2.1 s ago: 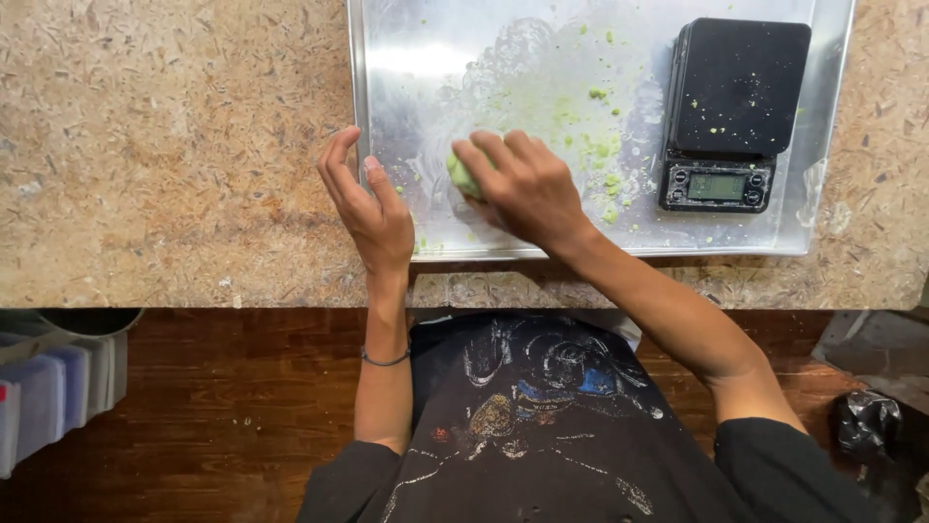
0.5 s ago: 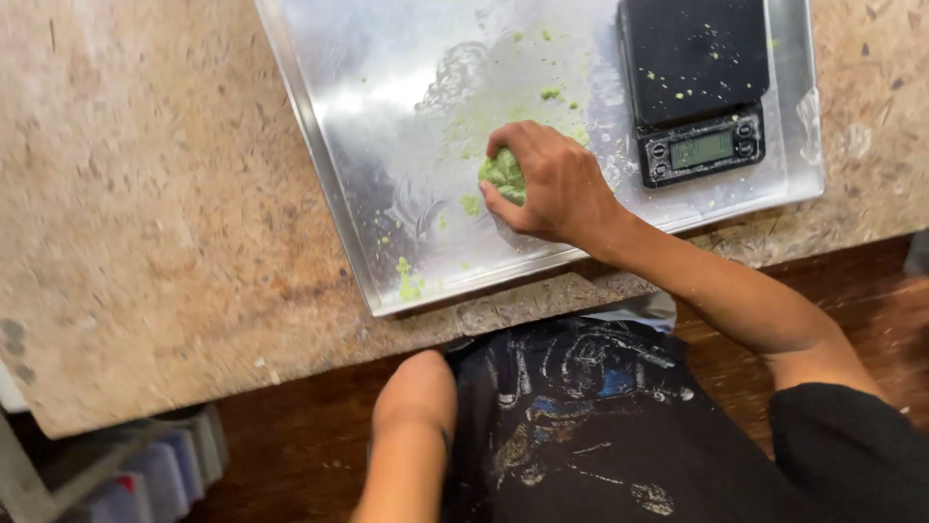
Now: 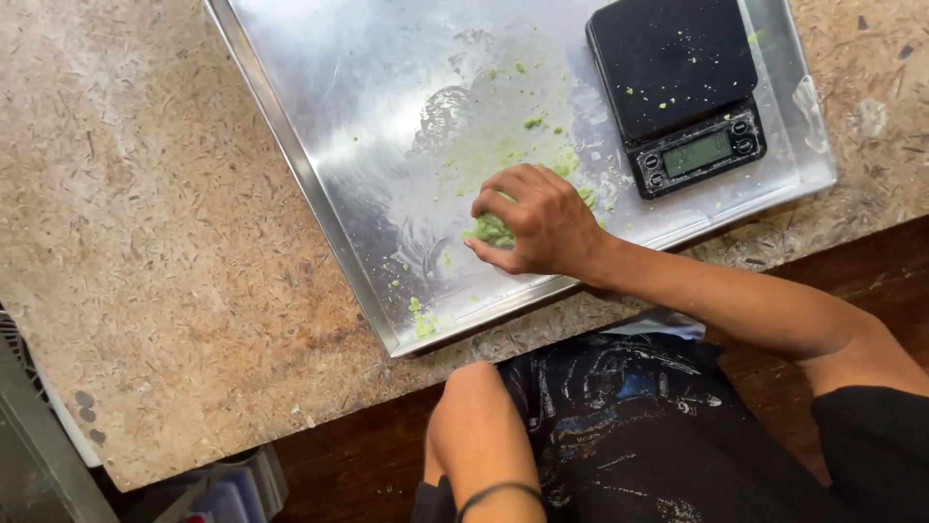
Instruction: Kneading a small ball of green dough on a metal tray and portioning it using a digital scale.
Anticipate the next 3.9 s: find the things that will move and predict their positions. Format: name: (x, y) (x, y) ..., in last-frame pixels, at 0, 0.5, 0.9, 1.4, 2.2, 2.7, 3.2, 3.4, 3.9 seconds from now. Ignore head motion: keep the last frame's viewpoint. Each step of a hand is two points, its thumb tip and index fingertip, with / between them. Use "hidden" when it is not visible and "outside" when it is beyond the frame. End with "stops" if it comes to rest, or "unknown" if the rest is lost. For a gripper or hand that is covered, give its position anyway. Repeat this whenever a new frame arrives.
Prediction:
large green dough ball: (502, 222) (502, 212) (513, 203) (515, 207) (519, 200) (519, 200) (521, 202) (521, 215) (525, 242)
right hand: (474, 236)/(483, 213) (459, 218)/(486, 214) (477, 178)/(497, 184) (525, 174)/(472, 168) (709, 200)/(728, 173) (713, 202)/(731, 171) (684, 192)/(697, 156) (560, 224)/(553, 182) (509, 269)/(506, 211)

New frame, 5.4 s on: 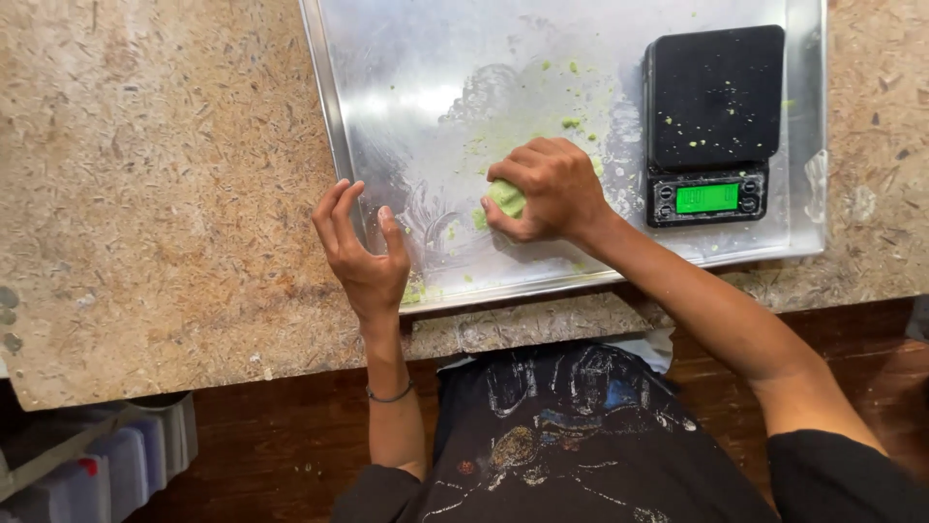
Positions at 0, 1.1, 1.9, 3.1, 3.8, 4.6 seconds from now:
large green dough ball: (518, 196) (510, 185) (489, 237) (503, 194) (491, 193) (485, 204)
left hand: (383, 212)/(361, 184) (386, 212)/(379, 188) (387, 207)/(379, 183) stops
right hand: (485, 200)/(497, 182) (472, 228)/(447, 217) (460, 263)/(457, 228) (506, 179)/(476, 142) (455, 196)/(464, 167) (464, 206)/(477, 187)

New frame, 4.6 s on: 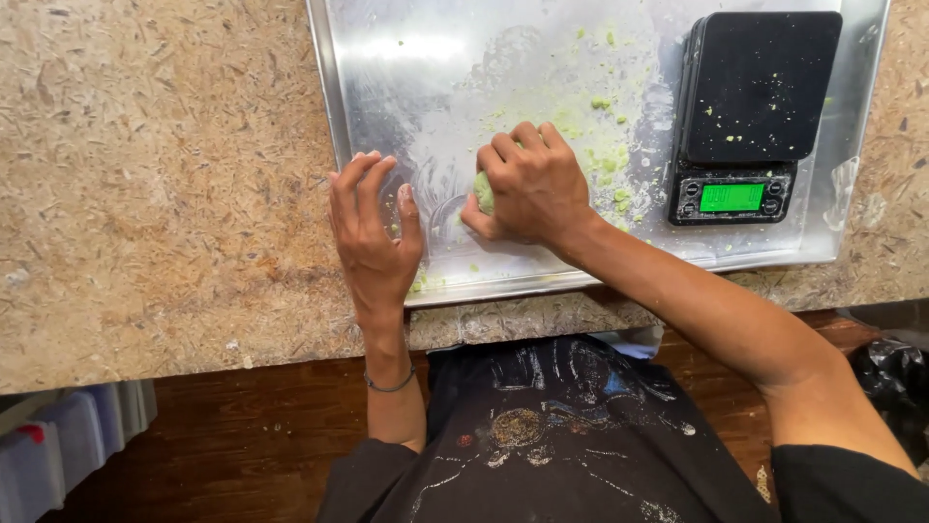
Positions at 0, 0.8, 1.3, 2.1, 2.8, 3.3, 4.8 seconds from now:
large green dough ball: (502, 192) (526, 231) (552, 258) (466, 250) (462, 254) (474, 246) (555, 207)
left hand: (405, 189)/(393, 160) (403, 192)/(392, 164) (404, 192)/(393, 164) (383, 190)/(386, 160) (384, 191)/(385, 163) (388, 192)/(389, 167) (394, 193)/(391, 167)
right hand: (478, 192)/(494, 172) (498, 230)/(496, 208) (518, 266)/(528, 234) (433, 256)/(448, 233) (429, 262)/(433, 240) (440, 255)/(447, 239) (529, 209)/(532, 187)

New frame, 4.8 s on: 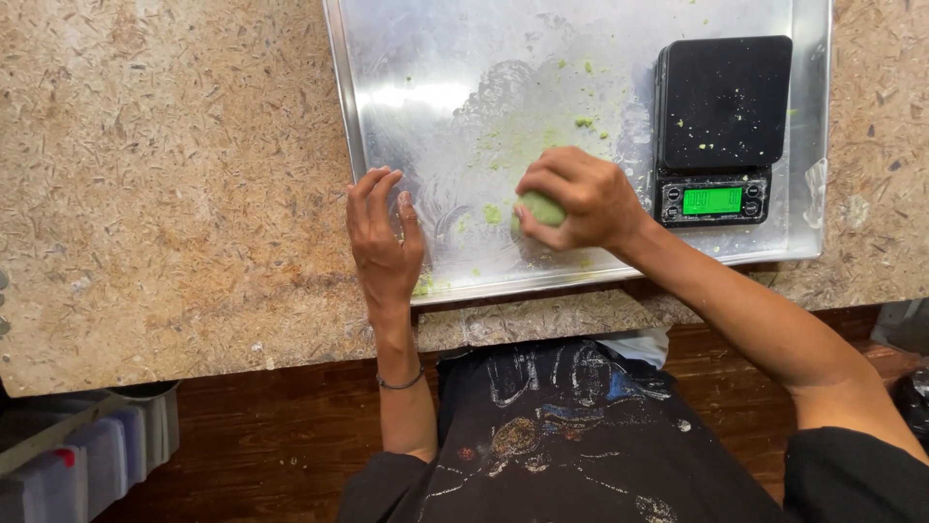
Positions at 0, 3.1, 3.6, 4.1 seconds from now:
large green dough ball: (546, 208) hidden (542, 162) (498, 54)

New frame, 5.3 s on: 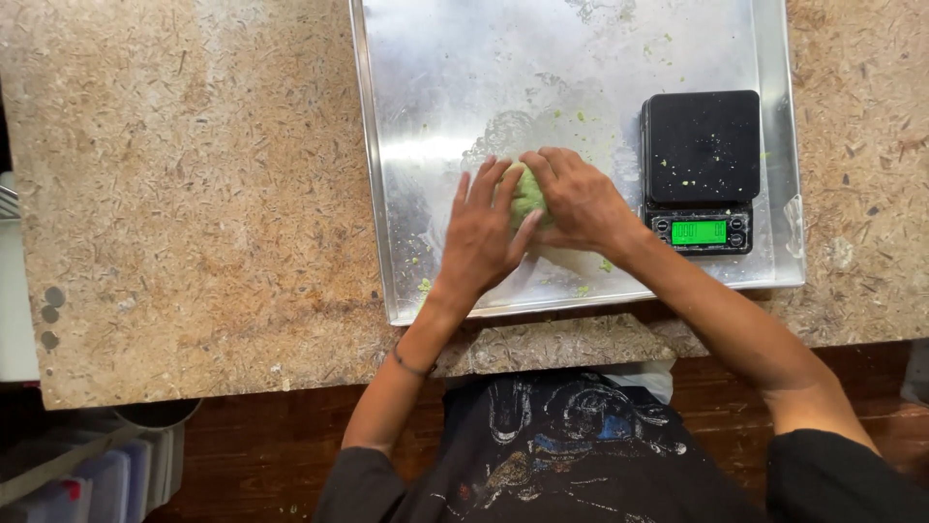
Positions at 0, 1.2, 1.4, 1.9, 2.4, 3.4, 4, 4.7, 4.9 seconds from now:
large green dough ball: (525, 196) (552, 204) (561, 216) (566, 249) (566, 257) stops
small green dough piece: hidden hidden hidden hidden hidden hidden hidden (641, 249) (690, 198)
left hand: (542, 211)/(522, 167) (562, 207)/(545, 164) (554, 237)/(545, 194) (568, 260)/(557, 221) (569, 268)/(559, 227) stops
right hand: (526, 228)/(522, 158) (552, 231)/(544, 167) (571, 219)/(568, 182) (583, 266)/(591, 226) (578, 269)/(592, 241) (605, 246)/(597, 239) (605, 263)/(599, 248) (619, 266)/(619, 261) (670, 215)/(673, 201)

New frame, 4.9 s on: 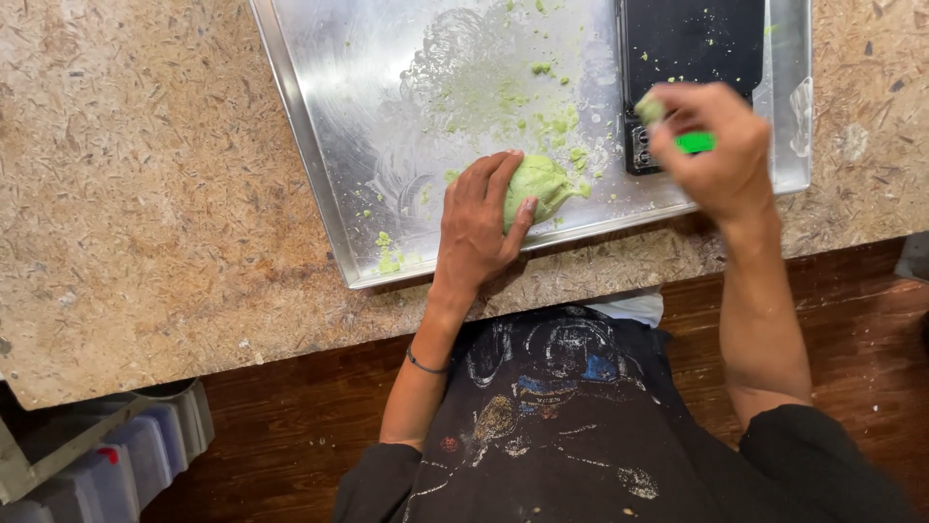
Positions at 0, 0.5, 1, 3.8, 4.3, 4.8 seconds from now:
large green dough ball: (534, 189) (534, 192) (534, 190) (485, 113) (503, 202) (492, 131)
small green dough piece: (650, 110) (694, 80) stops
black digital scale: (692, 68) (692, 68) hidden (679, 100) stops
left hand: (533, 200)/(519, 156) (531, 201)/(517, 156) (532, 200)/(516, 156) (438, 9)/outside (519, 213)/(480, 156) (433, 0)/outside

